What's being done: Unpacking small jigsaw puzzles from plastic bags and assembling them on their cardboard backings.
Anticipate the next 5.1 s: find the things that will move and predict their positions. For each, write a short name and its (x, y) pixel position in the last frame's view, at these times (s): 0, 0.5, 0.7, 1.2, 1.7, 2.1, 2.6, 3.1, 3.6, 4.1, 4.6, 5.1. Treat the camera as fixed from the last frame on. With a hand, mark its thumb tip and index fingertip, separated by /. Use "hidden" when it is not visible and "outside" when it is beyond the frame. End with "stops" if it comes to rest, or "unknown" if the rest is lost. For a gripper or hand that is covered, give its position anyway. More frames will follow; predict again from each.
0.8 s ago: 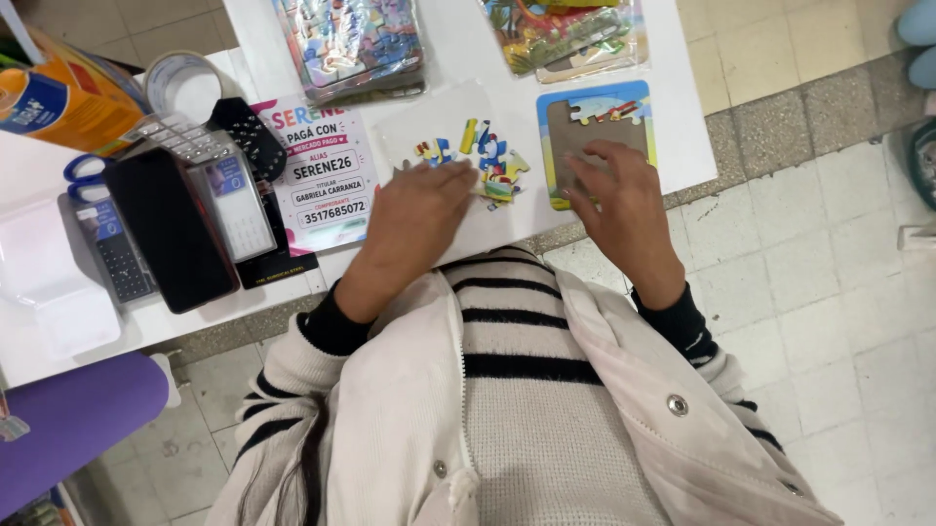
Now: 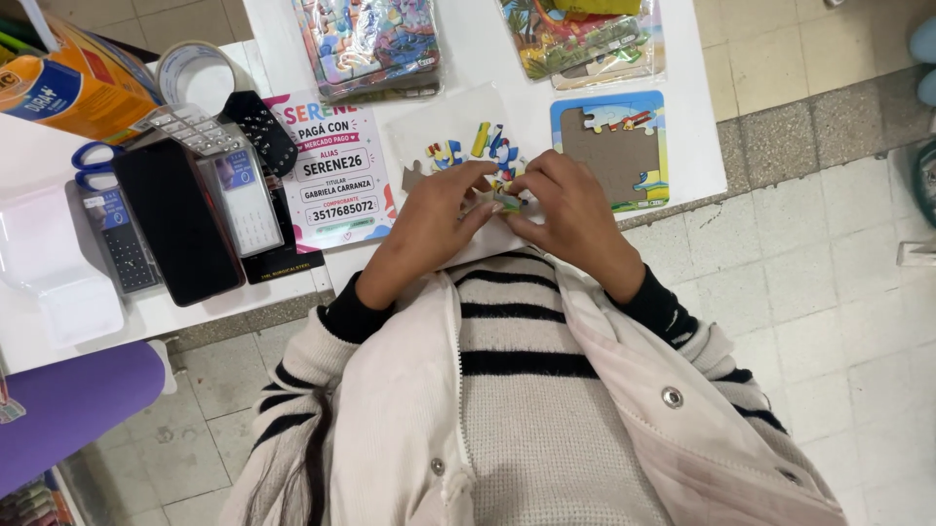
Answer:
green, yellow and red jigsaw piece: (505, 200) (514, 178) (511, 180) (526, 173) (553, 184) (664, 132) (642, 125) (647, 136) (637, 146) (635, 163) (560, 175) (493, 197)
left hand: (495, 208)/(495, 170) (498, 180)/(503, 166) (494, 173)/(502, 155) (509, 183)/(514, 159) (537, 186)/(540, 167) (578, 162)/(579, 119) (594, 152)/(617, 106) (600, 148)/(620, 110) (619, 142)/(616, 128) (621, 155)/(614, 152) (548, 124)/(540, 117) (435, 212)/(430, 182)
right hand: (509, 215)/(517, 193) (528, 194)/(528, 175) (540, 186)/(536, 169) (550, 175)/(554, 142) (565, 189)/(563, 163) (662, 134)/(666, 118) (651, 127)/(650, 117) (663, 135)/(662, 123) (657, 147)/(653, 136) (659, 170)/(653, 156) (574, 177)/(568, 164) (515, 183)/(513, 158)

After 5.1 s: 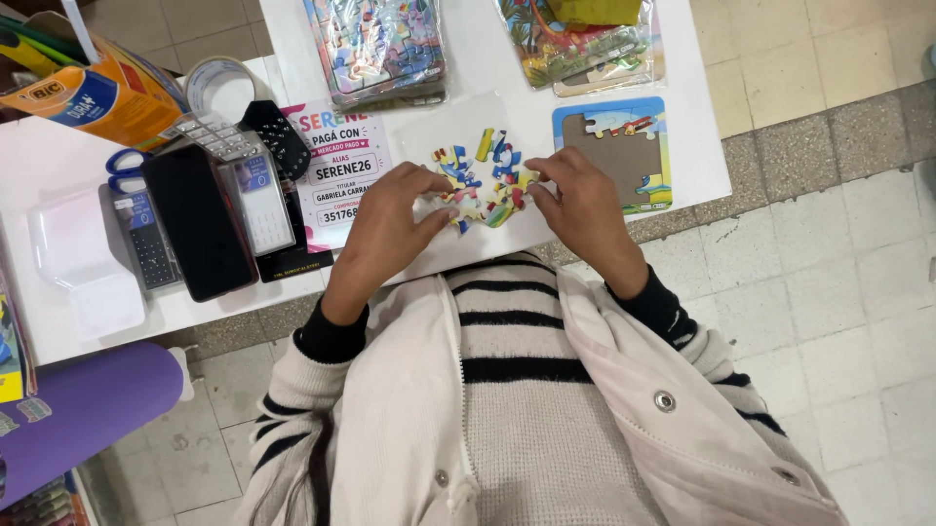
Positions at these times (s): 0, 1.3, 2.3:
blue and yellow jigsaw piece: (506, 158) (497, 165) (484, 194)
left hand: (451, 216)/(447, 187) (436, 199)/(448, 171) (469, 199)/(468, 194)
right hand: (530, 189)/(528, 165) (490, 181)/(496, 154) (493, 204)/(495, 181)

